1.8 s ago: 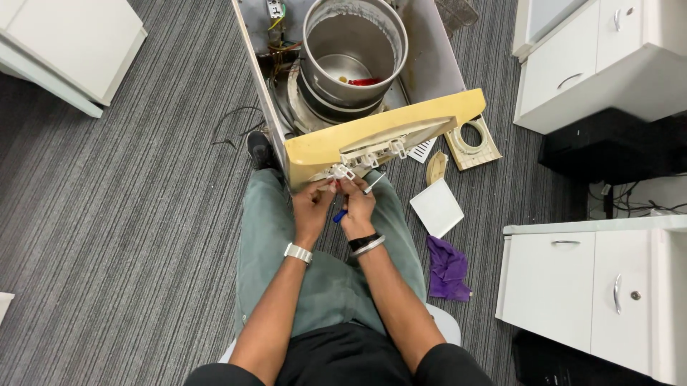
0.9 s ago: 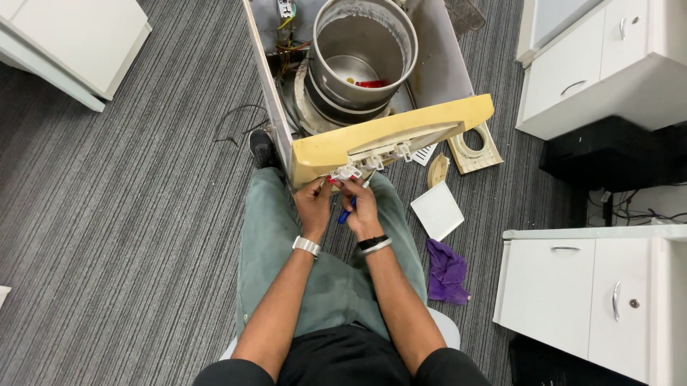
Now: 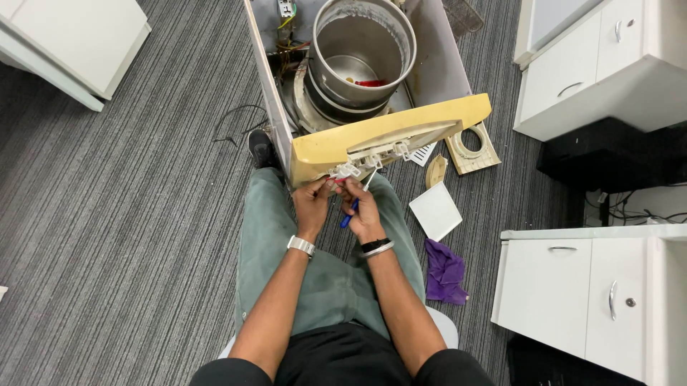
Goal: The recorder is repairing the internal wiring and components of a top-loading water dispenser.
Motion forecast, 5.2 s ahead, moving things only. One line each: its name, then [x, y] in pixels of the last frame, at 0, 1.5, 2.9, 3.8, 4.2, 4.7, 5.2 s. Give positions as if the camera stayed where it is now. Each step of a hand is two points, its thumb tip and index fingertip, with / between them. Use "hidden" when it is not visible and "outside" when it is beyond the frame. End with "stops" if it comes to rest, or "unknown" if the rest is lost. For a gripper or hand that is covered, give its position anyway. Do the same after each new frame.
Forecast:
blue-handled screwdriver: [359, 199] [361, 201] [372, 206] [365, 199] stops
small red plastic tap lever: [337, 181] [337, 183] [354, 180] [342, 180] [340, 176] stops
left hand: [331, 181]/[330, 176] [330, 184]/[330, 178] [338, 182]/[336, 177] [332, 179]/[330, 176] [329, 175]/[328, 172] [329, 177]/[327, 173] [330, 176]/[339, 191]
right hand: [352, 182]/[347, 179] [353, 181]/[348, 178] [369, 177]/[364, 177] [354, 179]/[350, 173] stops

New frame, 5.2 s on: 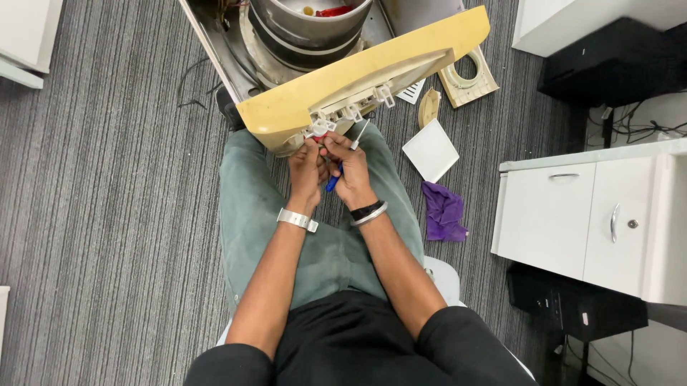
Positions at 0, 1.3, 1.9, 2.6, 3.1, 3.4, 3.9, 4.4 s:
blue-handled screwdriver: [347, 158] [350, 134] [342, 140] [334, 132] [337, 124] [339, 127] [338, 132] [343, 135]
left hand: [309, 140]/[321, 155] [319, 135]/[325, 155] [317, 136]/[332, 148] [317, 133]/[332, 136] [315, 128]/[335, 133] [314, 129]/[332, 134] [296, 135]/[323, 134] [293, 134]/[319, 136]
right hand: [330, 140]/[326, 135] [332, 127]/[341, 115] [323, 135]/[330, 111] [318, 122]/[329, 124] [319, 129]/[323, 106] [325, 127]/[324, 107] [325, 129]/[328, 106] [328, 125]/[322, 102]

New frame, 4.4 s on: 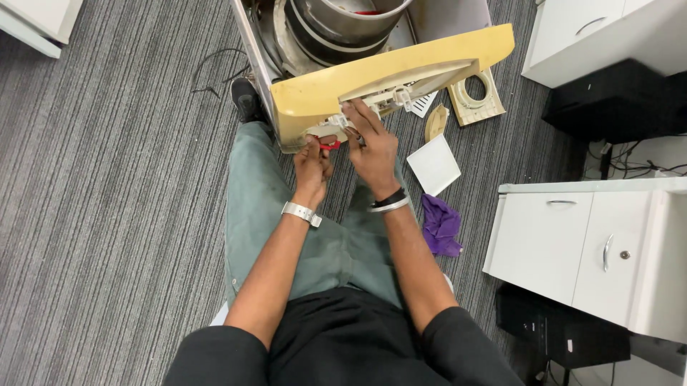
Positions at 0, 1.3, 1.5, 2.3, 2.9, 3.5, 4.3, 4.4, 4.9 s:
small red plastic tap lever: [330, 145] [329, 133] [330, 133] [323, 134] [321, 129] stops
left hand: [309, 136]/[334, 140] [326, 133]/[327, 133] [325, 133]/[328, 134] [329, 139]/[332, 142] [328, 137]/[335, 138] [329, 132]/[336, 142] stops
right hand: [347, 129]/[346, 106] [347, 126]/[348, 128] [346, 127]/[347, 127] [343, 131]/[347, 128] [331, 122]/[346, 115] [346, 127]/[336, 117] [354, 128]/[356, 121] [350, 126]/[353, 116] [345, 121]/[348, 114]

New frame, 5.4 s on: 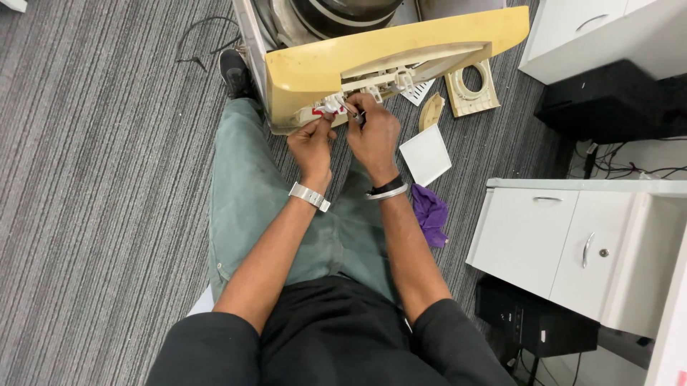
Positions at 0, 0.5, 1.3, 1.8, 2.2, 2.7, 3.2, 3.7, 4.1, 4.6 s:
blue-handled screwdriver: [360, 118] [359, 118] [352, 133] [350, 116] [350, 113] [353, 120] [354, 120] [359, 135] stops
left hand: [328, 114]/[334, 120] [328, 117]/[333, 119] [325, 118]/[333, 116] [326, 113]/[332, 115] [325, 113]/[330, 112] [327, 111]/[334, 109] [324, 111]/[337, 116] [320, 114]/[321, 113] [312, 111]/[315, 114] [311, 111]/[317, 119]
right hand: [352, 113]/[352, 101] [350, 113]/[352, 101] [336, 120]/[346, 97] [348, 112]/[334, 94] [349, 112]/[341, 93] [347, 113]/[339, 96] [344, 112]/[339, 92] [333, 118]/[332, 112] [336, 112]/[334, 109] [340, 112]/[337, 108]

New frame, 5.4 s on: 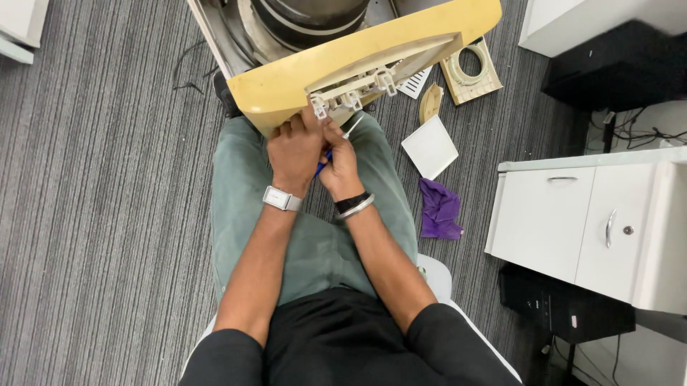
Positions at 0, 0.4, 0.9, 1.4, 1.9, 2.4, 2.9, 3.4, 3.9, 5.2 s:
blue-handled screwdriver: [336, 147] [333, 149] [335, 151] [341, 147] [344, 147] [335, 148] [343, 147] [344, 146] [344, 145] [348, 139]
left hand: [324, 118]/[301, 96] [305, 123]/[301, 89] [311, 122]/[301, 92] [305, 122]/[302, 93] [303, 127]/[302, 95] [303, 126]/[305, 91] [307, 129]/[305, 93] [296, 124]/[310, 97] [295, 122]/[308, 93] [296, 129]/[309, 107]

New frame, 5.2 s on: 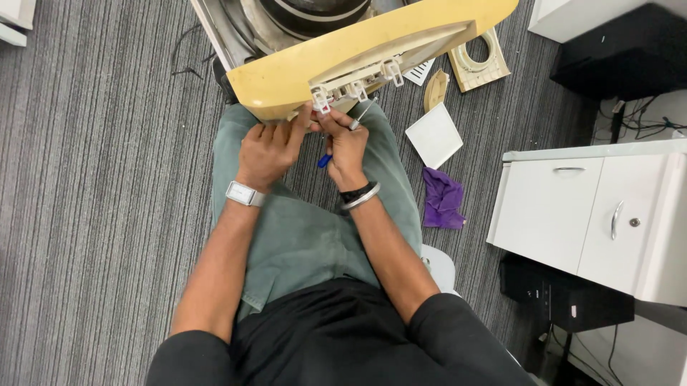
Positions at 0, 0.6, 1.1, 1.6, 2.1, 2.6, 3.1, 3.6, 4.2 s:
blue-handled screwdriver: [346, 134] [341, 137] [344, 137] [340, 137] [339, 140] [336, 148] [338, 147] [325, 145] [342, 149]
left hand: [292, 124]/[305, 102] [301, 126]/[300, 116] [305, 124]/[297, 112] [288, 132]/[286, 138] [271, 130]/[272, 135] [297, 131]/[286, 106] [278, 125]/[278, 110] [304, 130]/[291, 127] [309, 128]/[314, 124]
right hand: [324, 112]/[319, 108] [321, 114]/[319, 114] [319, 115]/[319, 116] [317, 112]/[316, 112] [325, 109]/[318, 107] [325, 113]/[318, 106] [323, 122]/[320, 126] [317, 132]/[319, 120] [320, 127]/[316, 127]

